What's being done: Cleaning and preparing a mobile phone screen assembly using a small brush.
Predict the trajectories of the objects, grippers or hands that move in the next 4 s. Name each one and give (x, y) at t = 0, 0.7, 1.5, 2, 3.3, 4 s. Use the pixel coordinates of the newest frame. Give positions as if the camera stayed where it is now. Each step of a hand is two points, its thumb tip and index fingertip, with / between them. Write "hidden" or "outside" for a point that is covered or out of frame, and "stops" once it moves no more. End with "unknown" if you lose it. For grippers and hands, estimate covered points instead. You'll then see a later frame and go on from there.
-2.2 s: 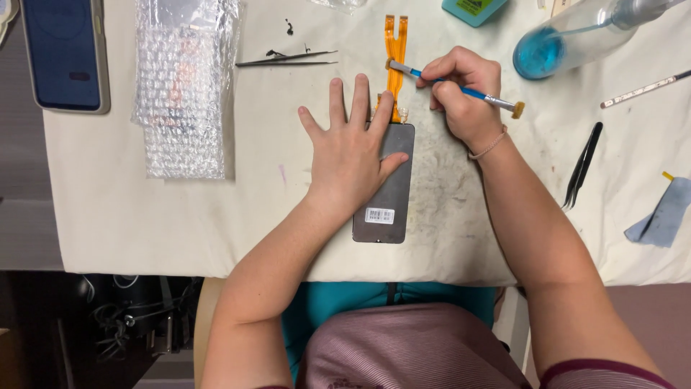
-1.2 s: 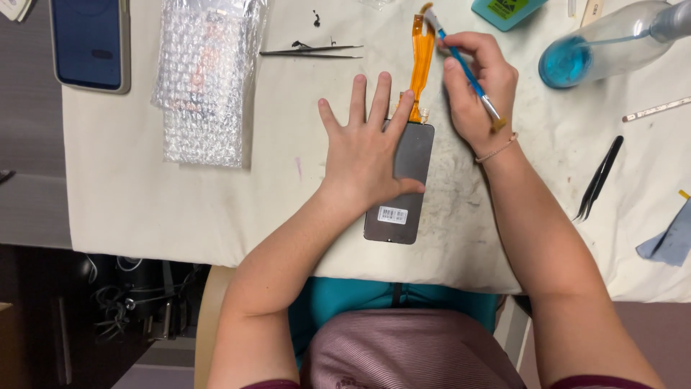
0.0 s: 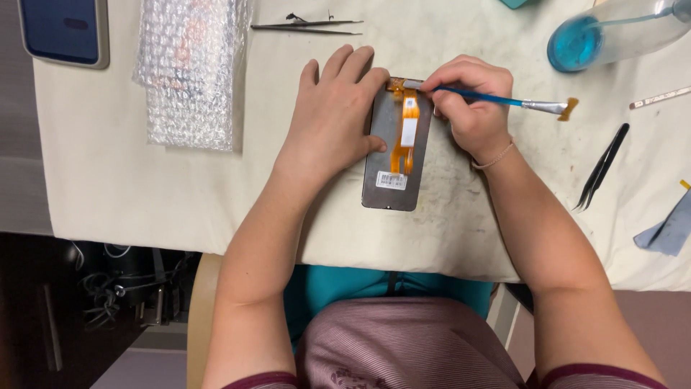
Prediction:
blue double-ended brush: (486, 97) (475, 90) (479, 87) (478, 82) (493, 85) (505, 82)
left hand: (379, 151)/(379, 83) (380, 152)/(374, 82) (380, 153)/(374, 82) (378, 151)/(380, 84) (380, 153)/(385, 88) (379, 150)/(395, 86)
right hand: (440, 93)/(425, 90) (427, 87)/(410, 84) (433, 92)/(417, 91) (428, 81)/(417, 81) (444, 86)/(433, 87) (452, 87)/(438, 87)

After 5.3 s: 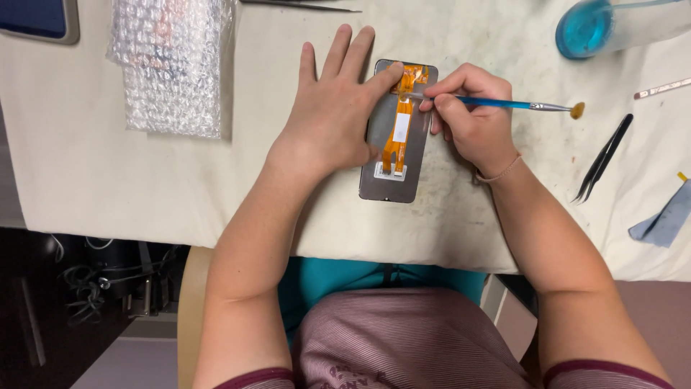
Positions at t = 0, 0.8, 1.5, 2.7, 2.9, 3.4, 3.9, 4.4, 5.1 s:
phone screen assembly with orange flex cable: (397, 131) (398, 90) (399, 79) stops
blue double-ended brush: (492, 103) (475, 74) (485, 67) (493, 83) (490, 85) (482, 93) (470, 107) (465, 118) (479, 104)
left hand: (376, 157)/(396, 69) (365, 134)/(395, 40) (365, 124)/(389, 37) (365, 126)/(389, 37) (365, 125)/(390, 38) (366, 124)/(390, 37) (365, 126)/(389, 37) (375, 128)/(390, 39) (375, 127)/(390, 37)
right hand: (440, 96)/(431, 98) (465, 70)/(455, 60) (476, 68)/(474, 59) (488, 90)/(480, 81) (485, 89)/(477, 79) (475, 97)/(468, 89) (465, 107)/(455, 105) (455, 121)/(446, 119) (476, 108)/(464, 103)

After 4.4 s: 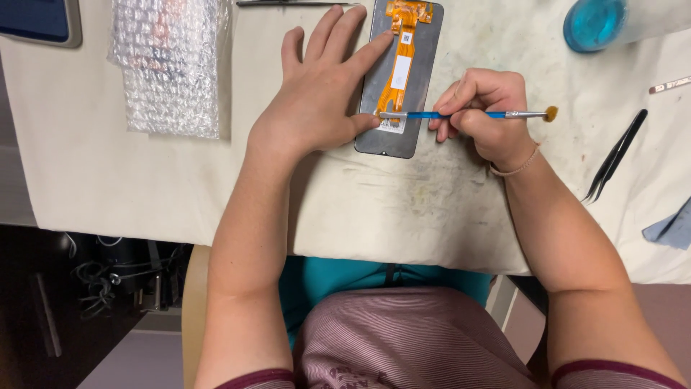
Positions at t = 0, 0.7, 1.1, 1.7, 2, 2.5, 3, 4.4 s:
blue double-ended brush: (466, 115) (482, 100) (489, 101) (496, 101) (496, 88) (490, 68) (646, 166) (683, 138)
left hand: (374, 126)/(388, 34) (375, 125)/(388, 32) (375, 126)/(388, 33) (375, 125)/(390, 32) (373, 125)/(388, 32) (375, 125)/(390, 34) (379, 122)/(399, 28) (388, 121)/(404, 28)
right hand: (457, 117)/(447, 116) (478, 104)/(465, 99) (480, 103)/(473, 100) (481, 100)/(475, 102) (488, 90)/(481, 86) (481, 64)/(484, 61) (602, 177)/(624, 165) outside

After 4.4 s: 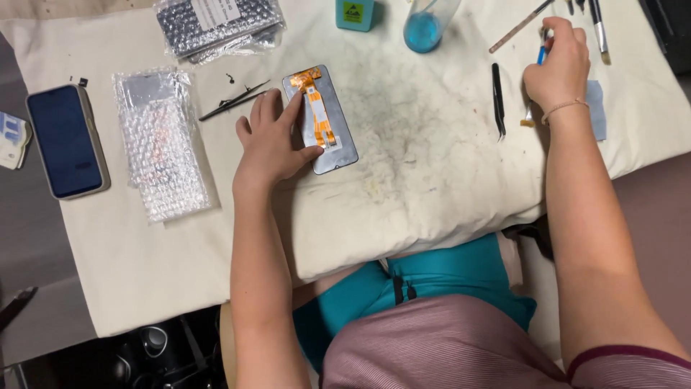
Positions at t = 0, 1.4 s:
phone screen assembly with orange flex cable: (321, 119) (349, 159)
blue double-ended brush: (538, 71) (531, 46)
left hand: (321, 151)/(301, 91) (307, 136)/(315, 121)
right hand: (548, 68)/(544, 25) (504, 93)/(489, 72)

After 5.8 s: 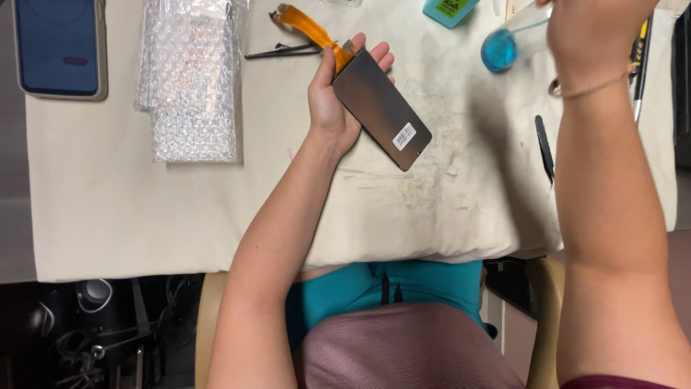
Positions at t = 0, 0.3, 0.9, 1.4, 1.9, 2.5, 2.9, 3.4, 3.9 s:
blue double-ended brush: hidden (408, 73) (419, 68) (431, 48) (422, 46) (401, 68) (417, 71) (418, 81) (425, 75)
left hand: (327, 45)/(370, 37) (320, 42)/(374, 43) (313, 33)/(374, 42) (317, 33)/(382, 43) (311, 36)/(369, 52) (289, 47)/(356, 62) (286, 48)/(366, 52) (298, 42)/(369, 53) (306, 41)/(367, 56)

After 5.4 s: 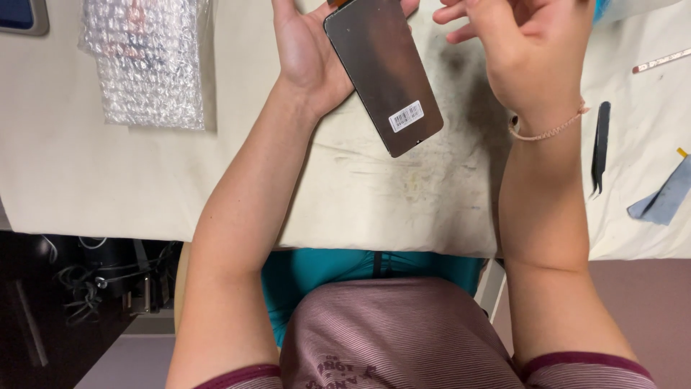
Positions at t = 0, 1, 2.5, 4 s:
blue double-ended brush: hidden (496, 48) (448, 105) (477, 149)
left hand: outside outside outside/(346, 10) (271, 66)/(304, 83)
right hand: outside (481, 49)/(462, 59) (430, 101)/(413, 112) (467, 141)/(448, 149)

